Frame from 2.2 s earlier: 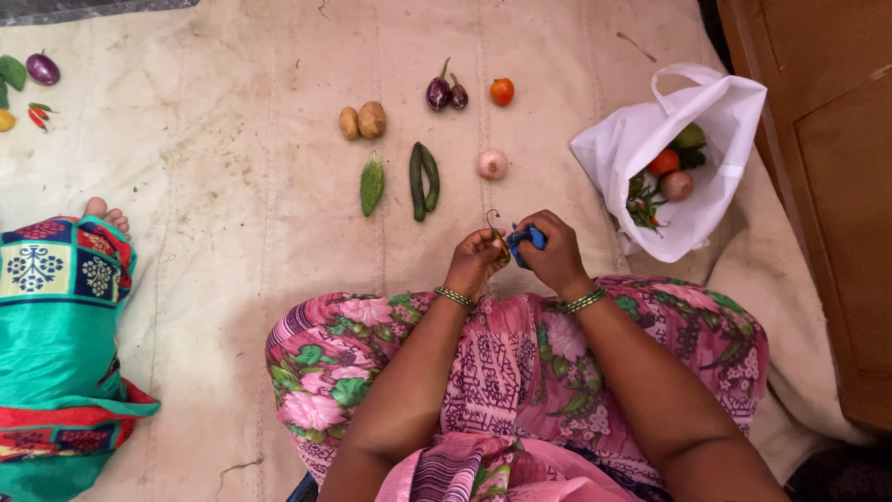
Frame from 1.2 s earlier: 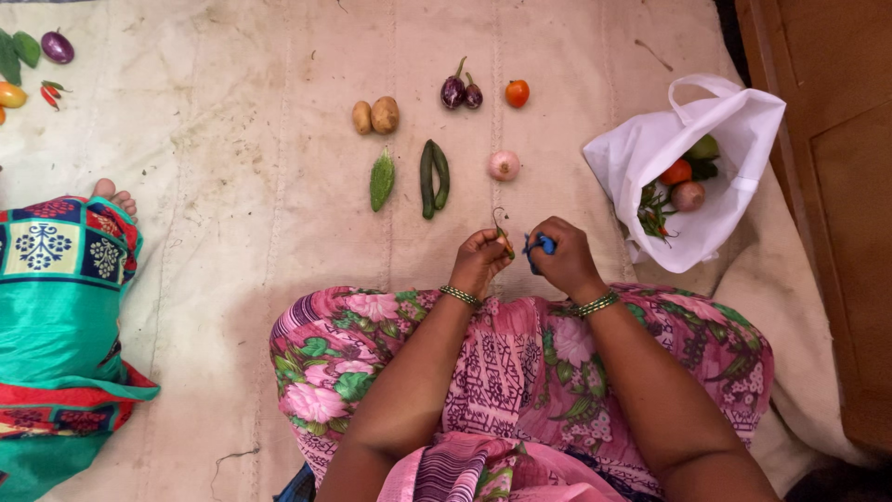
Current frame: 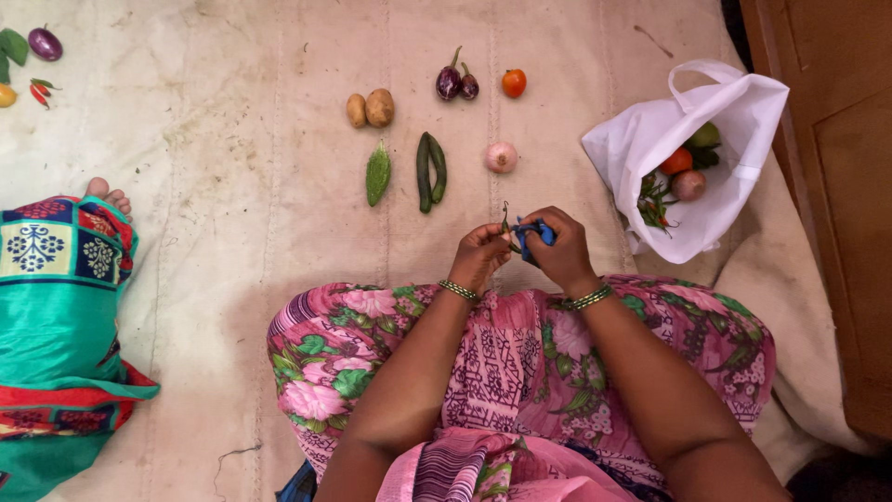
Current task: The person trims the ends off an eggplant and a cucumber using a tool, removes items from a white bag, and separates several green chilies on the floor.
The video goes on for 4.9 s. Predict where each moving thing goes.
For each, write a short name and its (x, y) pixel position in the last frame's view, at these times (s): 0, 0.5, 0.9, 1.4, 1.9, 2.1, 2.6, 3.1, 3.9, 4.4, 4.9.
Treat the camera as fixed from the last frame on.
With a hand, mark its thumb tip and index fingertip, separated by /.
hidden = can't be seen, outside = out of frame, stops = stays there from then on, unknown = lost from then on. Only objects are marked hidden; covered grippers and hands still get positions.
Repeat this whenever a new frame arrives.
right hand: (529, 233)/(526, 225) (516, 246)/(506, 235) (524, 250)/(522, 250) (517, 234)/(513, 225) (526, 249)/(522, 248) (535, 230)/(530, 230) (513, 241)/(508, 230) (529, 245)/(526, 244) (513, 247)/(504, 234) (533, 234)/(528, 231) (516, 246)/(510, 234)

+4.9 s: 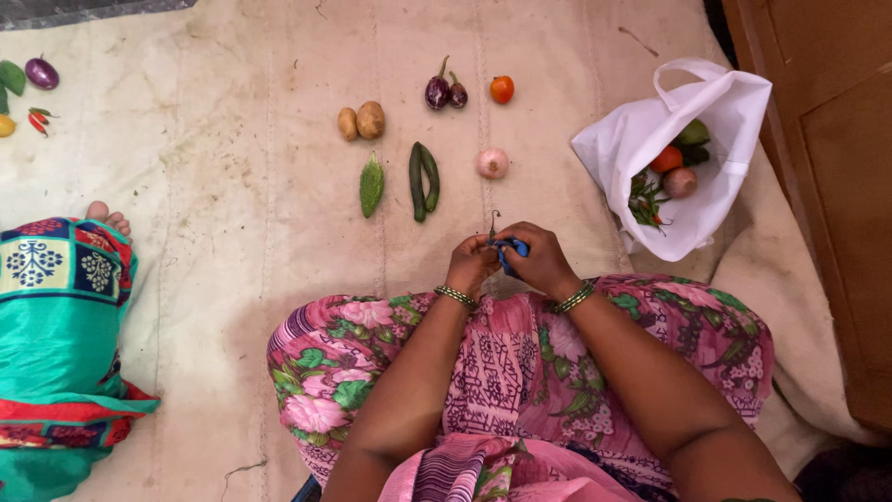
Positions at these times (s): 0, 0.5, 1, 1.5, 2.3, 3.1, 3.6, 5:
right hand: (506, 249)/(499, 237) (508, 266)/(505, 263) (511, 261)/(509, 258) (510, 253)/(505, 247) (510, 264)/(507, 261) (502, 254)/(497, 245) (512, 262)/(508, 260) (519, 249)/(514, 247)

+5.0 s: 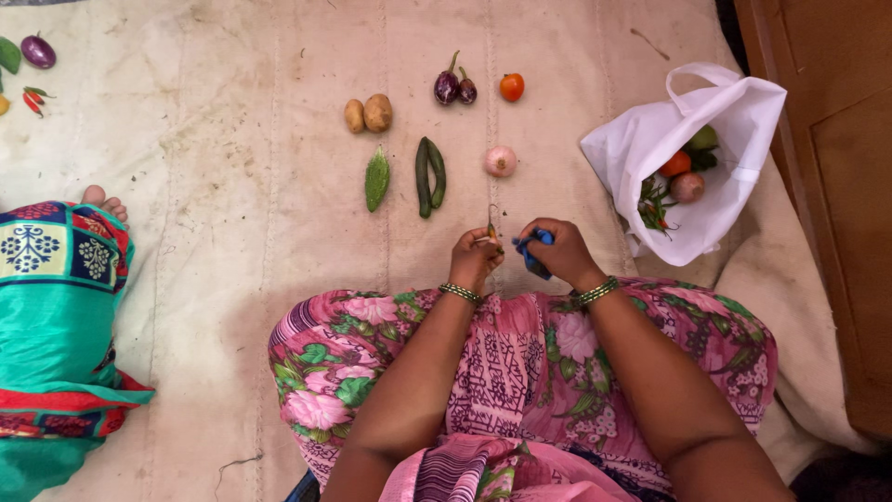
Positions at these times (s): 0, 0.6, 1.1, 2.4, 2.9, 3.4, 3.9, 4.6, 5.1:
small blue cloth: (532, 247) (518, 254) (527, 263) (528, 257) (517, 253) (524, 271) (541, 238) (525, 268) (529, 266)
right hand: (525, 247)/(520, 245) (514, 255)/(507, 246) (521, 266)/(516, 264) (523, 259)/(518, 256) (515, 251)/(508, 242) (523, 274)/(509, 268) (537, 226)/(532, 217) (523, 267)/(513, 266) (511, 250)/(509, 248)

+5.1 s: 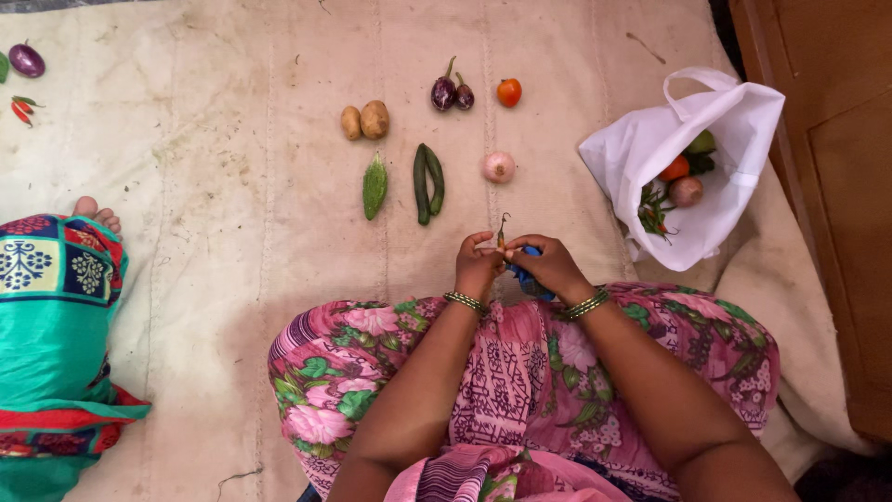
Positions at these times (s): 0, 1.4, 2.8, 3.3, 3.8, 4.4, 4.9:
small blue cloth: (528, 271) (541, 156) hidden (702, 203) (538, 254) (531, 255) (526, 238)
curved green-orange chili: (502, 243) (525, 132) (529, 139) stops
small green chili: hidden hidden hidden hidden (526, 237) (509, 239) (503, 237)
left hand: (502, 252)/(491, 234) (508, 252)/(502, 244) (510, 251)/(507, 243) (509, 252)/(505, 244) (518, 244)/(524, 237) (510, 240)/(515, 239) (516, 247)/(520, 244)
right hand: (510, 255)/(508, 252) (535, 145)/(546, 143) (657, 199)/(680, 187) (692, 188)/(720, 172) (521, 243)/(532, 217) (517, 245)/(516, 237) (516, 230)/(526, 222)

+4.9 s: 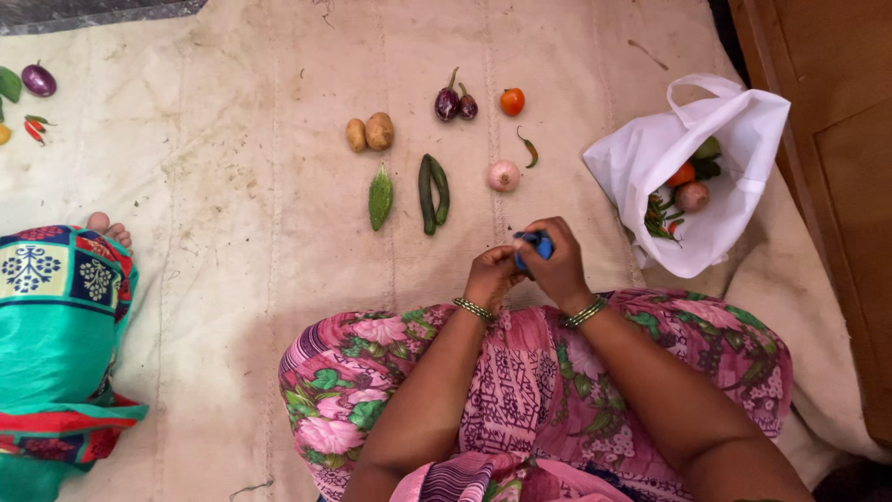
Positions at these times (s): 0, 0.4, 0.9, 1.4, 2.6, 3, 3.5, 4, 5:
small blue cloth: (531, 248) (520, 257) (526, 269) (538, 253) (524, 267) (536, 252) (530, 251) stops
left hand: (521, 256)/(524, 253) (505, 252)/(506, 242) (495, 241)/(497, 238) (520, 254)/(521, 246) (497, 249)/(494, 238) (513, 259)/(513, 246) (519, 258)/(520, 249) (508, 255)/(507, 244) (515, 260)/(515, 250)
right hand: (521, 240)/(530, 232) (517, 258)/(509, 245) (522, 271)/(517, 269) (533, 251)/(529, 244) (520, 269)/(515, 265) (533, 255)/(529, 251) (528, 251)/(521, 243) (521, 258)/(513, 248) (522, 255)/(514, 245)

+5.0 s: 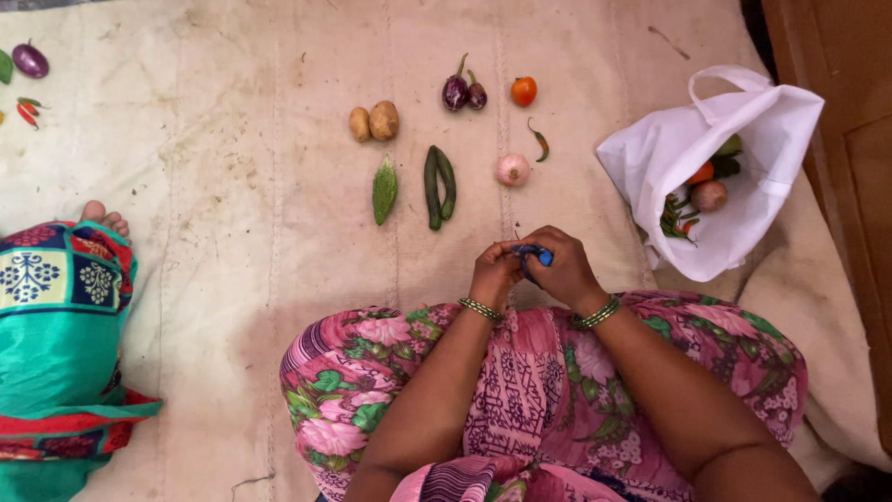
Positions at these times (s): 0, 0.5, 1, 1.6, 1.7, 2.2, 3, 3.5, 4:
small blue cloth: (532, 254) (529, 269) (543, 252) (528, 272) (532, 274) (535, 256) (533, 265) (531, 270) (543, 252)
left hand: (521, 257)/(522, 246) (508, 247)/(507, 237) (516, 252)/(517, 242) (506, 246)/(504, 236) (506, 247)/(503, 237) (515, 249)/(513, 240) (510, 251)/(509, 242) (509, 248)/(507, 237) (517, 253)/(516, 241)
right hand: (529, 254)/(521, 243) (528, 275)/(520, 267) (537, 253)/(534, 243) (526, 276)/(517, 269) (529, 278)/(520, 276) (530, 255)/(527, 244) (527, 268)/(522, 262) (530, 276)/(524, 269) (538, 251)/(533, 243)

